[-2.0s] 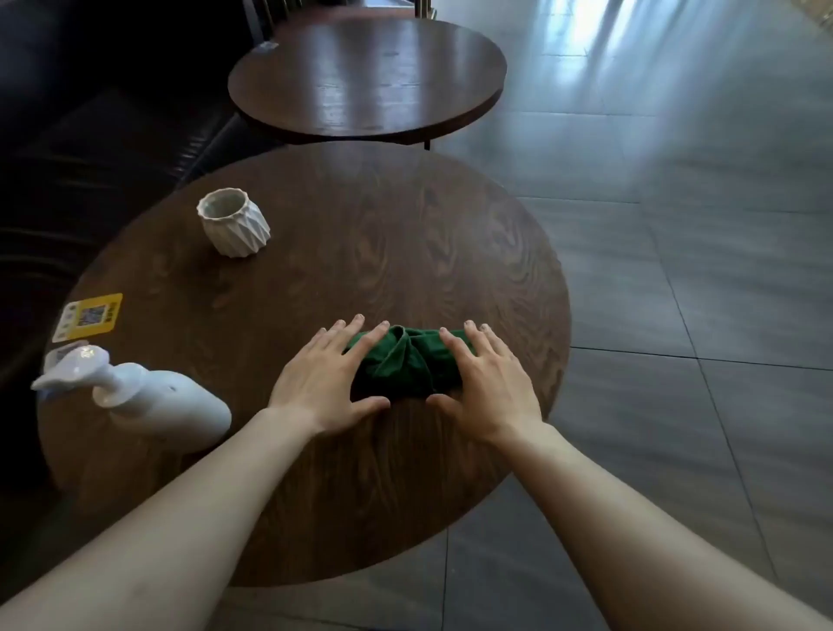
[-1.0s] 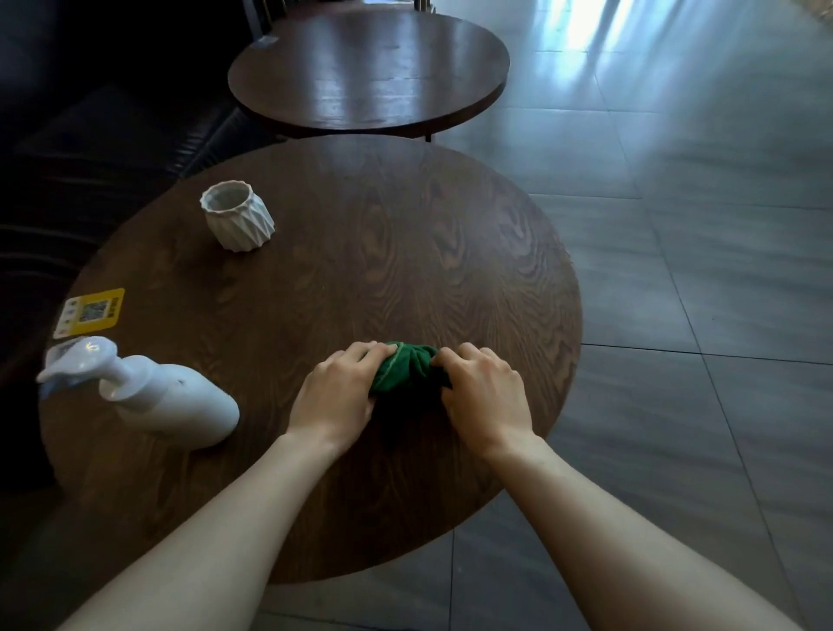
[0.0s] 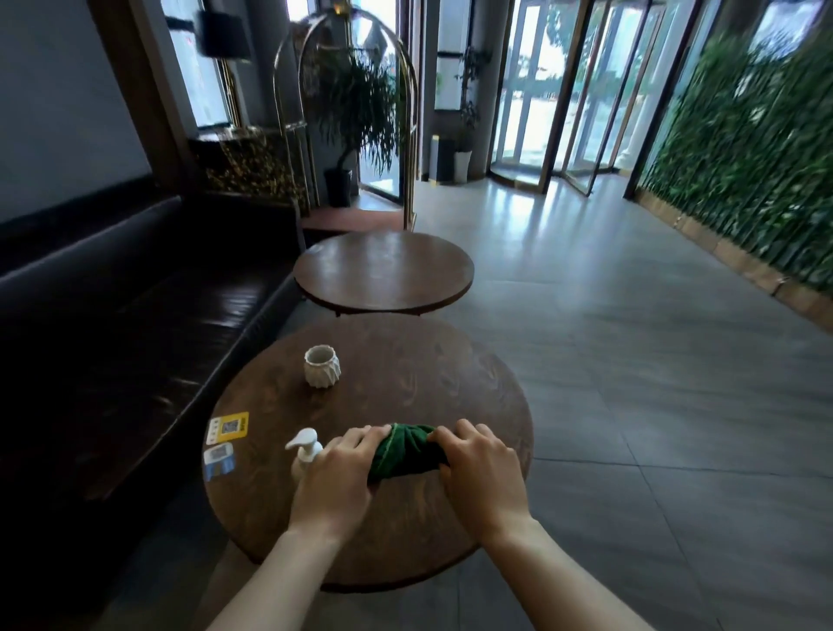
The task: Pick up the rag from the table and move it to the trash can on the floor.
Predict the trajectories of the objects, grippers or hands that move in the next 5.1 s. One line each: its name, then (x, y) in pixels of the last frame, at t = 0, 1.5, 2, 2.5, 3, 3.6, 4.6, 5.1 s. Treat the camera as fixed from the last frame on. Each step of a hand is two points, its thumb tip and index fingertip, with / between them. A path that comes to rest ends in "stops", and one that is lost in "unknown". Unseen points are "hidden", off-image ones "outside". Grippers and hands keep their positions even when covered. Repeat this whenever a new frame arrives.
green rag: (407, 450) (600, 576) outside outside outside outside outside outside
left hand: (369, 466)/(390, 416) outside/(513, 494) outside outside outside outside outside outside
right hand: (447, 457)/(432, 438) outside/(676, 566) outside outside outside outside outside outside

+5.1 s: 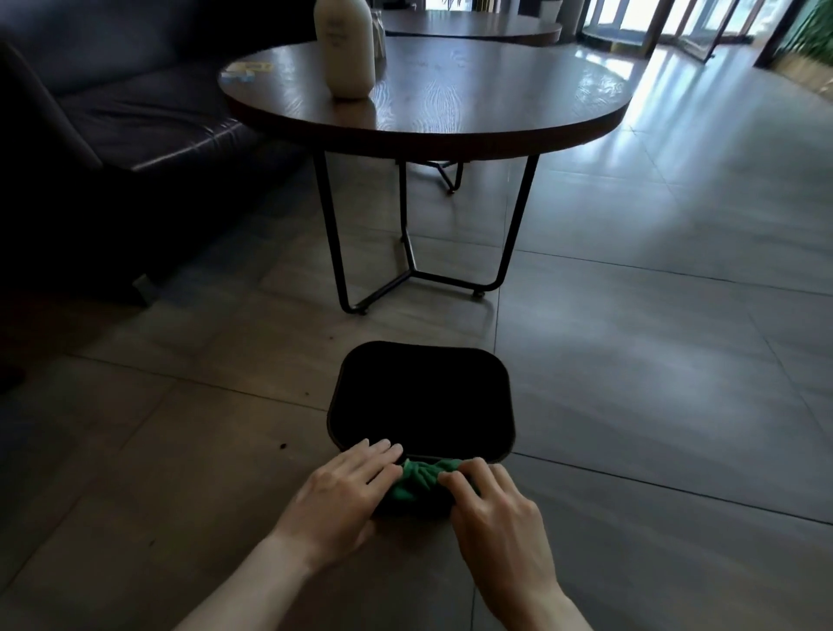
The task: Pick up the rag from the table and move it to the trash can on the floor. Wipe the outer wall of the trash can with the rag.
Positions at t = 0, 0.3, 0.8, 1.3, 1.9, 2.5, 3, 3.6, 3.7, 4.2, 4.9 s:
green rag: (423, 484) (430, 469) (458, 433) (461, 406) (460, 405) (464, 427) (459, 417) (470, 418) (465, 430) (451, 451) (440, 459)
black trash can: (420, 414) (420, 414) (420, 414) (420, 414) (419, 416) (427, 448) (424, 453) (421, 449) (421, 448) stops
left hand: (361, 549)/(397, 487) (384, 518)/(409, 455) (396, 460)/(410, 403) (393, 379)/(416, 345) (414, 371)/(429, 363) (427, 402)/(443, 394) (413, 390)/(430, 376) (394, 434)/(421, 361) stops
right hand: (457, 530)/(446, 498) (461, 498)/(454, 473) (501, 431)/(494, 413) (494, 406)/(489, 389) (492, 400)/(487, 384) (497, 416)/(490, 399) (489, 408)/(484, 391) (440, 429)/(429, 406) (432, 461)/(418, 425) (444, 477)/(422, 445) (445, 491)/(422, 463)

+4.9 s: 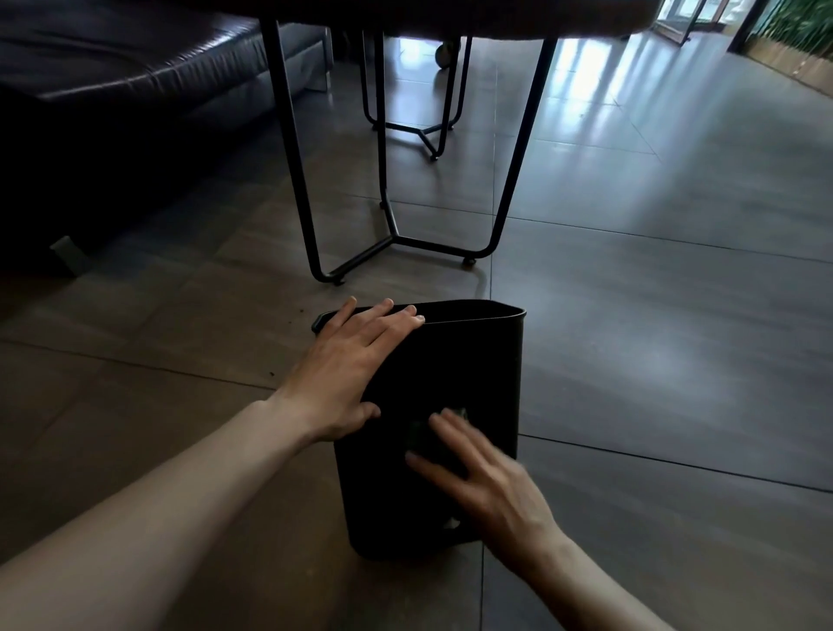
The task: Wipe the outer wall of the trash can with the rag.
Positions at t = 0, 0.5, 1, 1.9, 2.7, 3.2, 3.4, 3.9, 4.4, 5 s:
green rag: (440, 440) (448, 452) (457, 435) (512, 502) (482, 403) (456, 464) (430, 427) (456, 485) (448, 346) (474, 345)
left hand: (385, 414)/(420, 310) (383, 411)/(418, 308) (383, 412)/(420, 308) (384, 418)/(420, 313) (380, 420)/(420, 316) (373, 407)/(419, 312) (373, 405)/(418, 310) (373, 409)/(420, 314) (370, 404)/(420, 313) (375, 410)/(418, 311)
right hand: (448, 481)/(417, 446) (463, 489)/(431, 464) (468, 481)/(439, 447) (506, 519)/(526, 487) (479, 397)/(523, 390) (426, 492)/(402, 458) (445, 462)/(420, 433) (421, 533)/(385, 499) (472, 397)/(444, 345) (501, 392)/(478, 341)

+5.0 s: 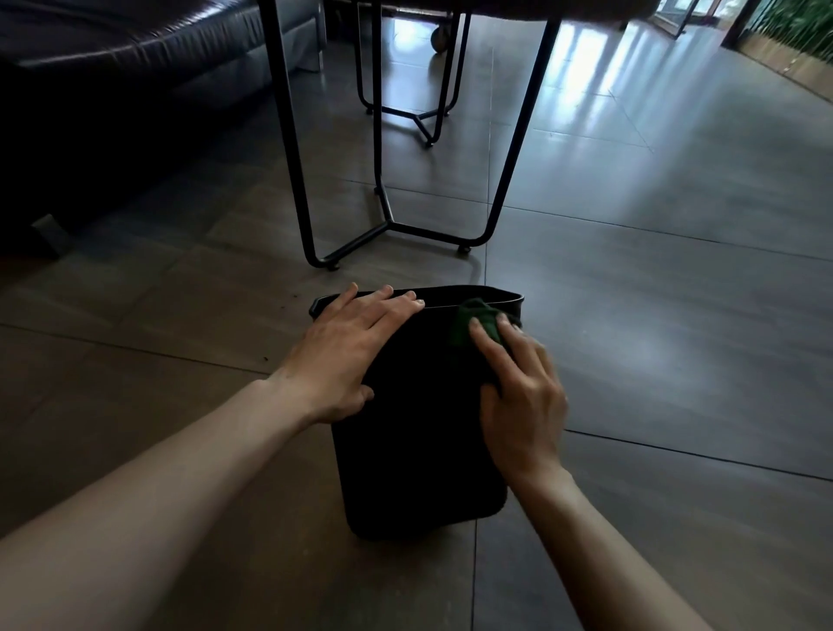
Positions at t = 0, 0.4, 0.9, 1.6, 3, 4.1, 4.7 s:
green rag: (474, 329) (471, 470) (466, 369) (462, 404) (510, 371) (463, 313) (381, 362)
black trash can: (419, 410) (423, 410) (421, 410) (421, 411) (390, 440) (387, 421) (362, 412)
left hand: (374, 392)/(420, 294) (377, 394)/(423, 296) (371, 383)/(419, 293) (370, 387)/(419, 295) (306, 383)/(344, 309) (387, 363)/(404, 277) (329, 337)/(346, 260)
right hand: (500, 376)/(478, 325) (425, 524)/(394, 507) (441, 397)/(417, 367) (431, 437)/(407, 417) (531, 357)/(472, 331) (485, 319)/(468, 256) (380, 426)/(355, 367)

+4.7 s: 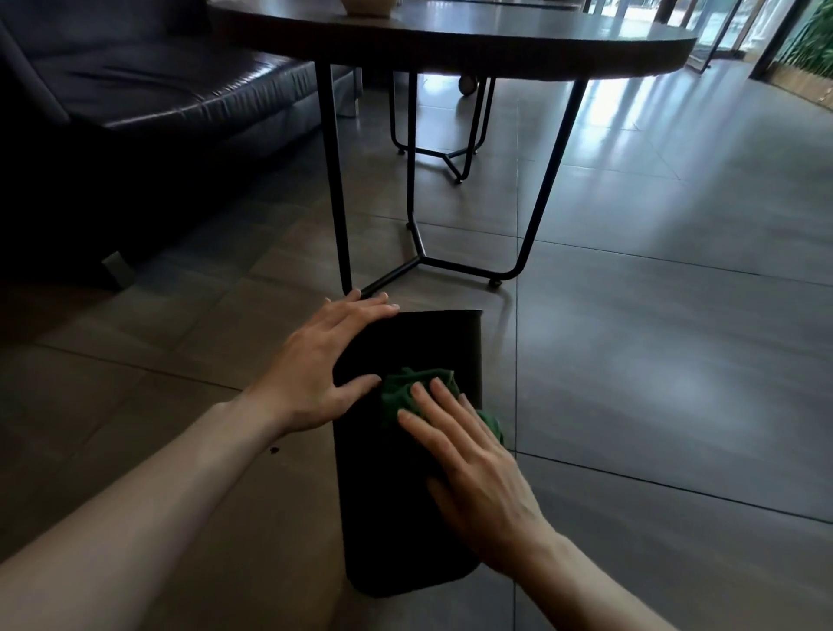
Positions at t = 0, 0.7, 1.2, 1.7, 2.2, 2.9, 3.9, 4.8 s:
green rag: (427, 401) (423, 353) (428, 389) (420, 489) (416, 462) (433, 386) (396, 483) (426, 386)
black trash can: (409, 450) (411, 456) (416, 456) (414, 455) (415, 457) (414, 459) (411, 451) (425, 455)
left hand: (377, 375)/(396, 303) (376, 366)/(408, 303) (387, 371)/(416, 307) (381, 374)/(409, 308) (383, 374)/(412, 305) (387, 372)/(415, 305) (368, 376)/(393, 302) (385, 378)/(413, 309)
right hand: (425, 464)/(403, 406) (433, 407)/(416, 361) (444, 426)/(426, 403) (433, 522)/(408, 515) (425, 522)/(389, 489) (437, 450)/(433, 395) (413, 529)/(380, 520) (434, 445)/(416, 414)

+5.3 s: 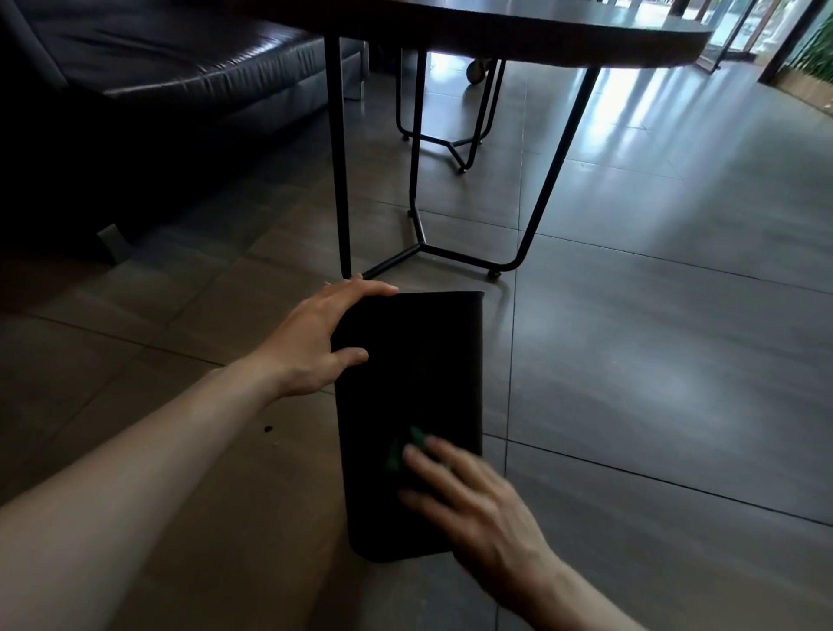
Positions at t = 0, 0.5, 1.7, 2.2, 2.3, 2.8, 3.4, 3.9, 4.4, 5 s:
green rag: (409, 453) (446, 516) (410, 366) (489, 413) (548, 336) (496, 346) (515, 384) (504, 395) (473, 362) (420, 416)
black trash can: (410, 424) (411, 436) (407, 429) (408, 436) (404, 439) (379, 434) (407, 440) (463, 457) (442, 456) (446, 446)
left hand: (367, 353)/(393, 284) (368, 355)/(396, 287) (364, 355)/(393, 289) (365, 360)/(394, 293) (361, 365)/(392, 299) (322, 371)/(354, 312) (422, 365)/(435, 261) (452, 409)/(473, 312) (403, 394)/(427, 326) (381, 395)/(415, 347)
right hand: (431, 496)/(406, 489) (400, 560)/(372, 556) (420, 422)/(403, 391) (537, 443)/(493, 408) (580, 369)/(552, 306) (481, 361)/(445, 318) (459, 368)/(449, 341) (468, 367)/(458, 333) (470, 412)/(469, 365) (439, 461)/(421, 447)

